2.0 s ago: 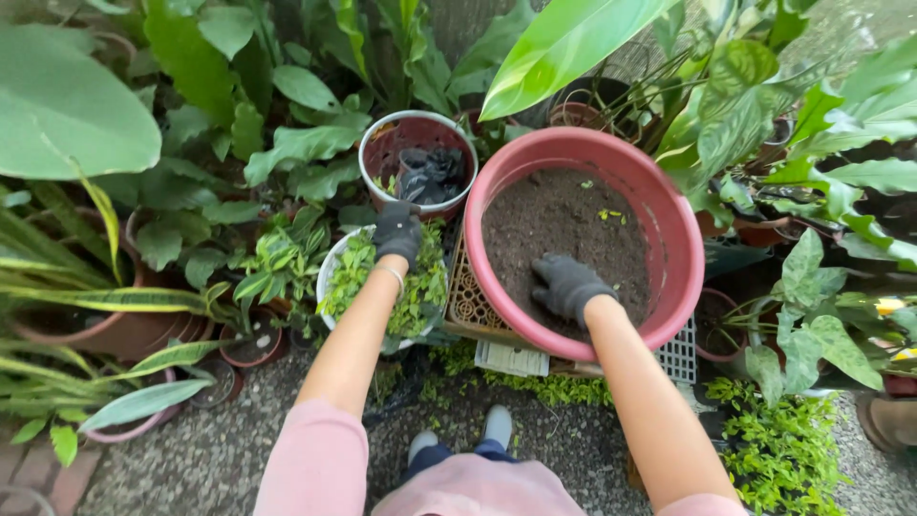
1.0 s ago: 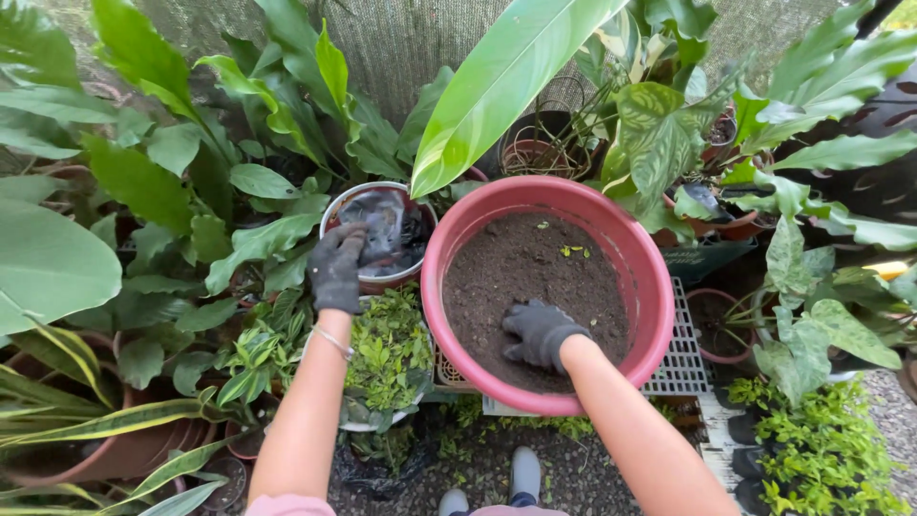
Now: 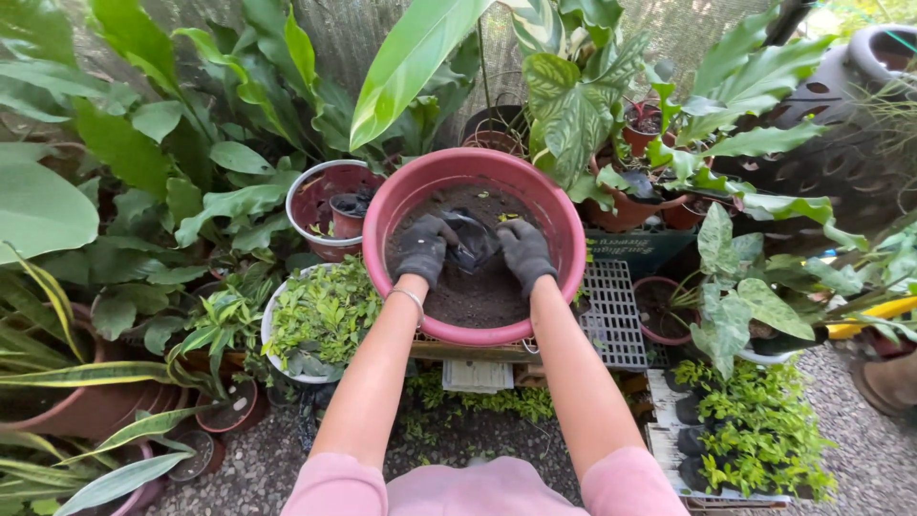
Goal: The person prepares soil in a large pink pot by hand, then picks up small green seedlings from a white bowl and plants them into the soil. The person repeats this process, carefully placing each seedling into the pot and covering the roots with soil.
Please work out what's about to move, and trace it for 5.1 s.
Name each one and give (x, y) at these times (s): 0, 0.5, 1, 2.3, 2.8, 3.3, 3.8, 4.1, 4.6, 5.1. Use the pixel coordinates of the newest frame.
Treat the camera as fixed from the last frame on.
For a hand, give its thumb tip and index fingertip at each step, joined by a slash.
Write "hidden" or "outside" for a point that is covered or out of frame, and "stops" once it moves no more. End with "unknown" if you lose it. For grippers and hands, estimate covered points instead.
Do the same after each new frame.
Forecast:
black plastic nursery bag: (470, 239) (473, 246) (479, 248) (480, 266) (473, 248) (439, 225) (465, 245) (471, 268) stops
left hand: (440, 234)/(453, 236) (442, 237)/(454, 239) (470, 249)/(475, 240) (466, 252)/(477, 240) (470, 252)/(472, 227) (434, 229)/(416, 185) (455, 245)/(455, 213) (469, 256)/(475, 252) (471, 257)/(481, 242) (458, 262)/(471, 243)
right hand: (501, 230)/(500, 225) (492, 236)/(496, 234) (494, 240)/(498, 235) (486, 236)/(484, 222) (477, 231)/(477, 216) (463, 259)/(466, 245) (484, 322)/(461, 316) (520, 295)/(506, 282) (495, 229)/(487, 214) (494, 249)/(490, 236)

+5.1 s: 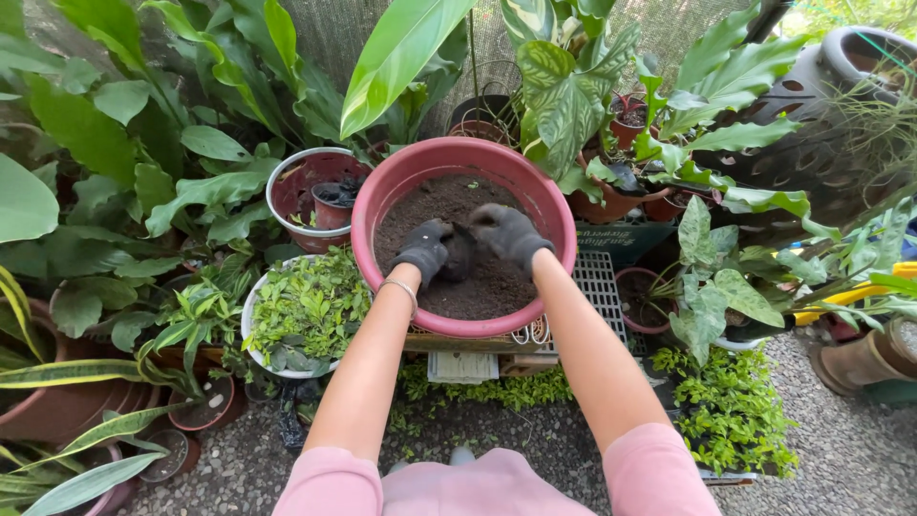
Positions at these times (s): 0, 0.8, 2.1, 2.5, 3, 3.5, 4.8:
left hand: (439, 247)/(451, 228) (440, 246)/(454, 227) (435, 236)/(403, 211) (431, 234)/(407, 214) (439, 236)/(422, 234) (457, 265)/(428, 229) (413, 214)/(404, 217)
right hand: (475, 232)/(471, 220) (466, 231)/(462, 216) (486, 300)/(479, 293) (444, 236)/(440, 219) (477, 234)/(480, 228) (483, 316)/(462, 297) (447, 239)/(432, 208)

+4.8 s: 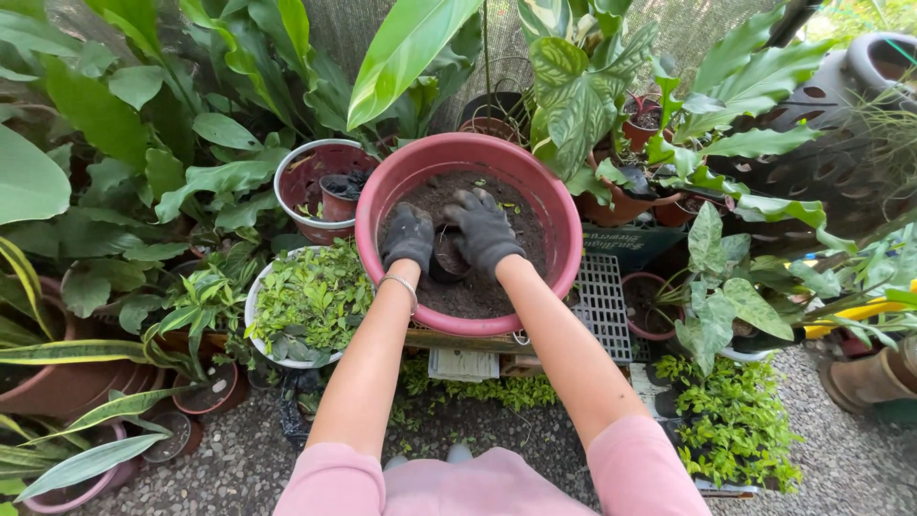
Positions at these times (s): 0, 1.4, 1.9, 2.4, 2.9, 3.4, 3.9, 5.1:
left hand: (424, 212)/(414, 215) (447, 248)/(431, 229) (436, 244)/(422, 226) (437, 233)/(429, 221) (443, 221)/(431, 220) (426, 199)/(415, 208) (434, 235)/(418, 221) (433, 221)/(417, 220)
right hand: (457, 240)/(444, 207) (461, 255)/(466, 242) (466, 240)/(470, 236) (477, 283)/(478, 270) (499, 313)/(471, 304) (450, 245)/(446, 235) (466, 240)/(473, 234) (452, 243)/(444, 223)

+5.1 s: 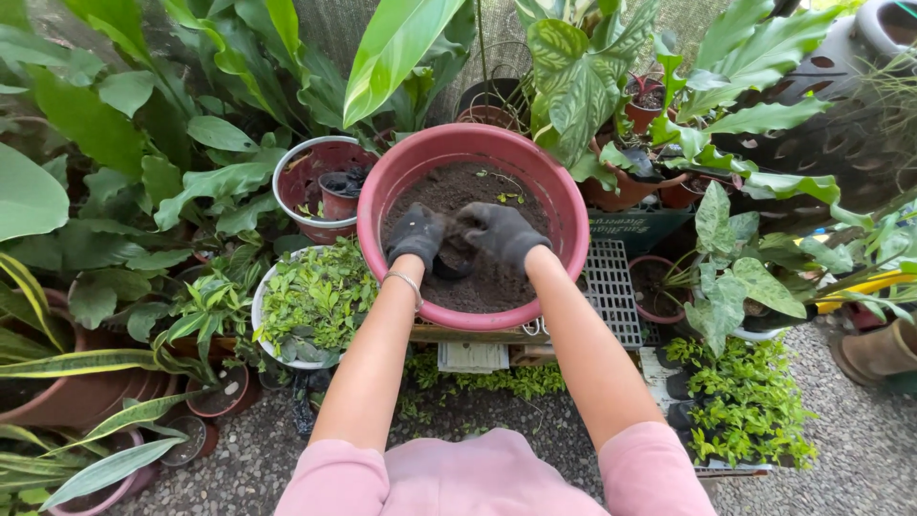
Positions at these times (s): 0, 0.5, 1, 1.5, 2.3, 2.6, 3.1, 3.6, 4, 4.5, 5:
bunch of small green seedlings: hidden hidden hidden hidden hidden hidden hidden hidden hidden (284, 292) (263, 293)
left hand: (443, 216)/(427, 215) (460, 236)/(437, 224) (456, 253)/(433, 231) (456, 223)/(440, 217) (278, 244)/(279, 243) (332, 313)/(322, 315) (324, 314)/(323, 313) (300, 327)/(301, 327) (313, 325)/(317, 325) (284, 299)/(302, 304) (288, 323)/(296, 318)
right hand: (465, 239)/(456, 218) (485, 261)/(474, 260) (467, 252)/(467, 230) (469, 244)/(461, 228) (456, 252)/(453, 235) (458, 241)/(458, 219) (462, 212)/(461, 200) (308, 290)/(308, 271) (332, 261)/(340, 245) (303, 259)/(294, 261) (281, 277)/(272, 275)

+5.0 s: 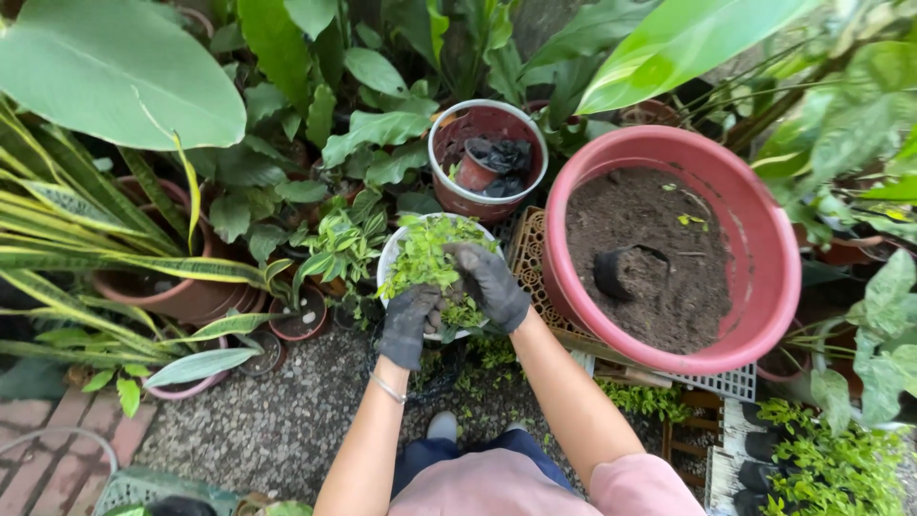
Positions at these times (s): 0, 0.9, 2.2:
bunch of small green seedlings: (426, 262) (715, 241) (646, 237)
left hand: (432, 295)/(439, 291) (673, 281)/(671, 268) (627, 259)/(614, 259)
right hand: (463, 258)/(447, 251) (696, 278)/(689, 261) (639, 257)/(643, 237)

